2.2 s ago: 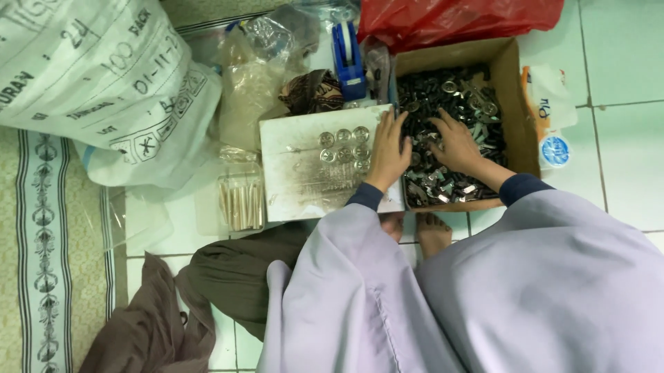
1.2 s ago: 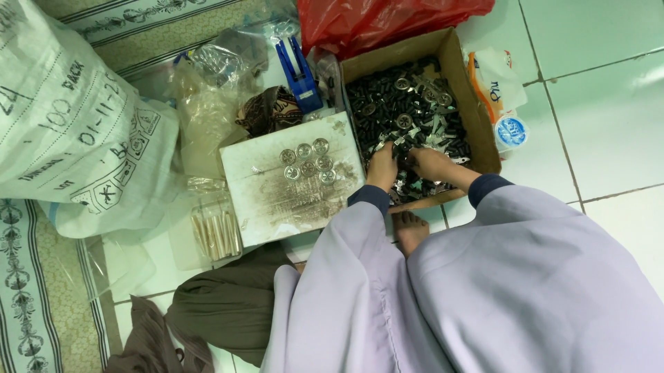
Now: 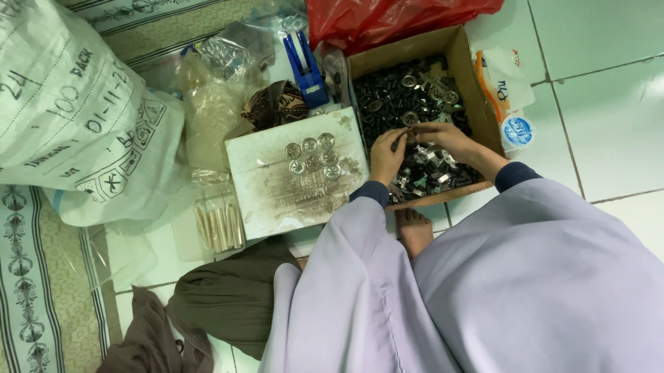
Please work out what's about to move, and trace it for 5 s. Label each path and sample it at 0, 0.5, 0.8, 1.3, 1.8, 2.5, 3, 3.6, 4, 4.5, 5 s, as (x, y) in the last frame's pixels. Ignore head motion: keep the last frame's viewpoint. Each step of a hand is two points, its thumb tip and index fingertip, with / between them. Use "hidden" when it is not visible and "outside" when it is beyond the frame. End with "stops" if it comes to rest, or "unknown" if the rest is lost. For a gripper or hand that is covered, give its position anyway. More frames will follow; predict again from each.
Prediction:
round silver metal button: (409, 133) (353, 156) (338, 165) (314, 177) stops
left hand: (404, 134)/(407, 127) (342, 163)/(346, 158) (305, 185)/(308, 178) (301, 176)/(292, 156) (308, 175)/(294, 156) (313, 178)/(307, 160) (299, 164)/(293, 145) (298, 159)/(289, 139) (382, 139)/(380, 114) (401, 153)/(401, 138) (407, 136)/(401, 137)
right hand: (413, 137)/(411, 125) (357, 160)/(350, 155) (337, 190)/(316, 167) (321, 177)/(310, 152) (327, 173)/(312, 151) (330, 173)/(318, 149) (328, 166)/(317, 142) (326, 160)/(315, 136) (396, 133)/(399, 107) (409, 173)/(404, 144) (409, 138)/(410, 133)

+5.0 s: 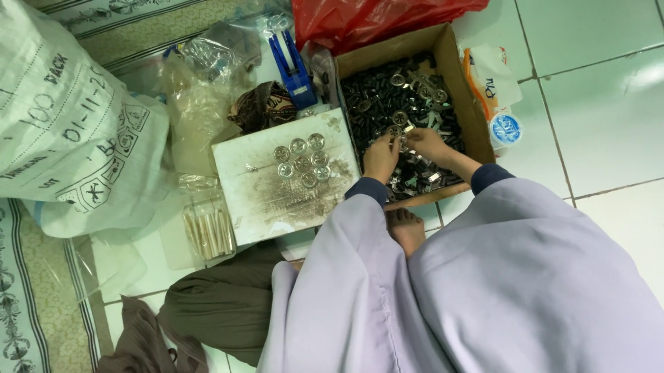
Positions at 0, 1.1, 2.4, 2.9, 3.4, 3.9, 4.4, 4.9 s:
round silver metal button: (397, 133) (293, 190) hidden hidden hidden (295, 195) stops
left hand: (400, 139)/(394, 140) (290, 200)/(292, 193) (282, 184)/(271, 169) (292, 176)/(281, 155) (275, 166)/(260, 148) (406, 154)/(405, 131) (398, 169)/(392, 156) (392, 156)/(395, 132)
right hand: (402, 141)/(403, 136) (314, 182)/(310, 166) (315, 187)/(295, 164) (307, 185)/(296, 159) (343, 141)/(339, 117) (407, 173)/(400, 144) (413, 183)/(411, 164) (402, 167)/(397, 139)

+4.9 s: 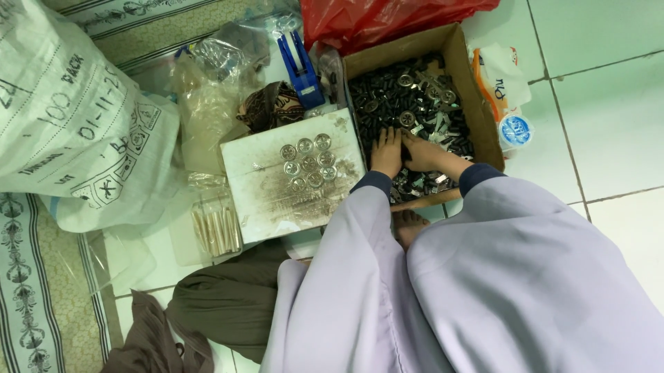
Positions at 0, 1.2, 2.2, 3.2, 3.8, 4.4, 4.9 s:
clear plastic bag: hidden hidden hidden hidden hidden (199, 184) (248, 181)
left hand: (395, 154)/(398, 130) (338, 146)/(335, 142) (279, 190)/(273, 179) (219, 182)/(199, 173) (191, 182)/(190, 175) (218, 203)/(210, 193) (241, 198)/(248, 197)
right hand: (404, 165)/(400, 137) (351, 151)/(346, 136) (308, 209)/(292, 185) (211, 183)/(191, 166) (200, 176)/(184, 165) (193, 162)/(186, 159) (236, 159)/(231, 157)

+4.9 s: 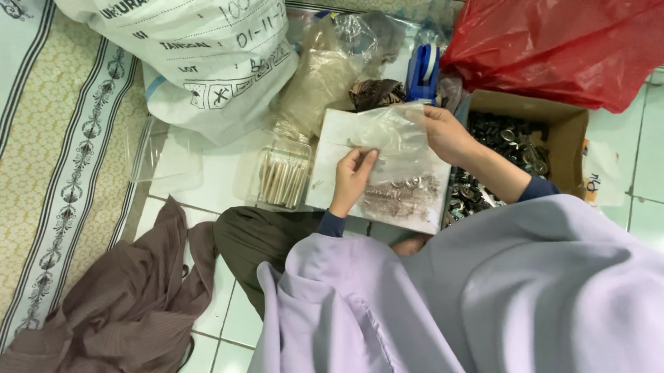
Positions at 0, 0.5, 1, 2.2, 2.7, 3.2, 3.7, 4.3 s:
clear plastic bag: (392, 140) (389, 148) (381, 145) (354, 151) (352, 152) (343, 149) (342, 151) (355, 148)
round silver metal button: hidden hidden hidden hidden hidden hidden (368, 161) (383, 149)
left hand: (375, 151)/(378, 154) (345, 151)/(353, 164) (329, 151)/(330, 141) (355, 176)/(305, 163) (374, 173)/(372, 166) (351, 163)/(351, 161) (345, 165)/(349, 157) (361, 161)/(358, 155)
right hand: (403, 116)/(392, 112) (423, 140)/(418, 149) (426, 139)/(421, 135) (382, 146)/(378, 143) (373, 160)/(370, 160) (366, 130)/(358, 143) (368, 169)/(369, 149) (376, 149)/(382, 146)

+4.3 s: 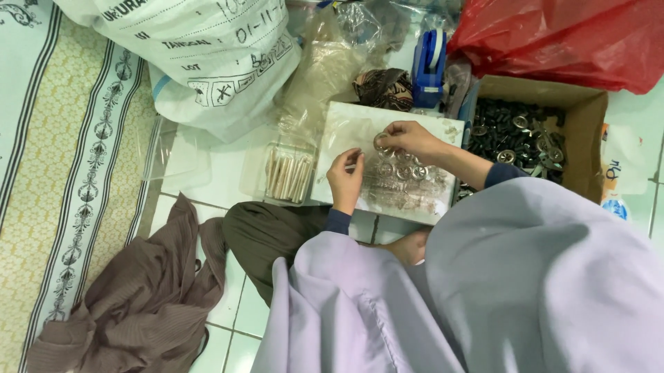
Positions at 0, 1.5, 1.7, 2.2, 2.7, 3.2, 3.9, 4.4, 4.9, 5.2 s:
clear plastic bag: (355, 143) (315, 147) (345, 146) (353, 152) (352, 151) (290, 168) (356, 153) (361, 151) (360, 153) (335, 156)
round silver metal button: hidden hidden hidden hidden hidden (383, 171) (395, 153) (406, 134) (405, 142) hidden
round silver metal button: (383, 143) hidden (311, 171) (314, 170) (317, 169) (328, 174) (343, 180) (345, 179) (344, 181) (341, 175)
round silver metal button: hidden (384, 156) (389, 149) (404, 129) (389, 145) hidden hidden hidden hidden hidden
left hand: (361, 156)/(358, 151) (344, 154)/(342, 151) (368, 161)/(366, 155) (383, 164)/(383, 161) (382, 161)/(382, 158) (295, 159)/(294, 161) (386, 153)/(383, 150) (393, 151)/(391, 150) (397, 152)/(396, 151) (348, 148)/(346, 148)
right hand: (375, 144)/(382, 140) (391, 166)/(381, 154) (390, 163)/(383, 153) (405, 127)/(408, 127) (384, 149)/(389, 143) (388, 183)/(383, 165) (380, 176)/(380, 150) (409, 134)/(414, 131) (406, 145)/(410, 137) (403, 122)/(404, 121)

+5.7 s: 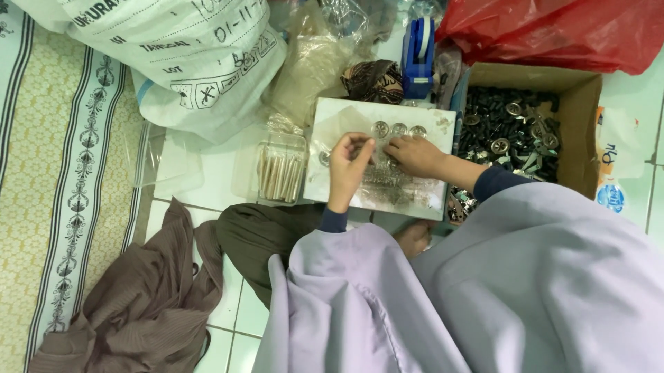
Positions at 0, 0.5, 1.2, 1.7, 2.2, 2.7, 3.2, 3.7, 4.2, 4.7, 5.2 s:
clear plastic bag: (342, 135) (359, 140) (359, 138) (305, 139) (357, 143) (357, 143) (324, 152) (336, 139) (356, 137) (353, 135) (358, 140)
round silver metal button: (325, 157) (332, 157) (332, 157) (332, 159) (332, 161) (332, 162) (334, 162) (335, 162) stops
round silver metal button: (391, 150) (393, 145) (397, 133) hidden hidden hidden hidden hidden hidden hidden hidden
round silver metal button: (381, 128) (381, 128) (381, 128) (381, 128) (381, 128) (381, 128) (381, 128) (380, 127) (385, 124) (391, 120) (400, 123)
left hand: (373, 141)/(371, 139) (393, 147)/(390, 146) (387, 147)/(386, 146) (303, 142)/(304, 147) (395, 143)/(393, 143) (401, 142)/(400, 140) (346, 139)/(345, 141) (360, 138)/(358, 137) (381, 141)/(378, 138) (378, 141)/(376, 138) (398, 142)/(396, 141)
right hand: (401, 165)/(387, 149) (396, 162)/(399, 155) (405, 128)/(398, 132) (394, 142)/(390, 130) (396, 171)/(400, 162) (418, 125)/(410, 113) (401, 106)/(398, 98) (383, 134)/(381, 118) (385, 138)/(383, 117) (389, 123)/(391, 117) (399, 127)/(404, 117)

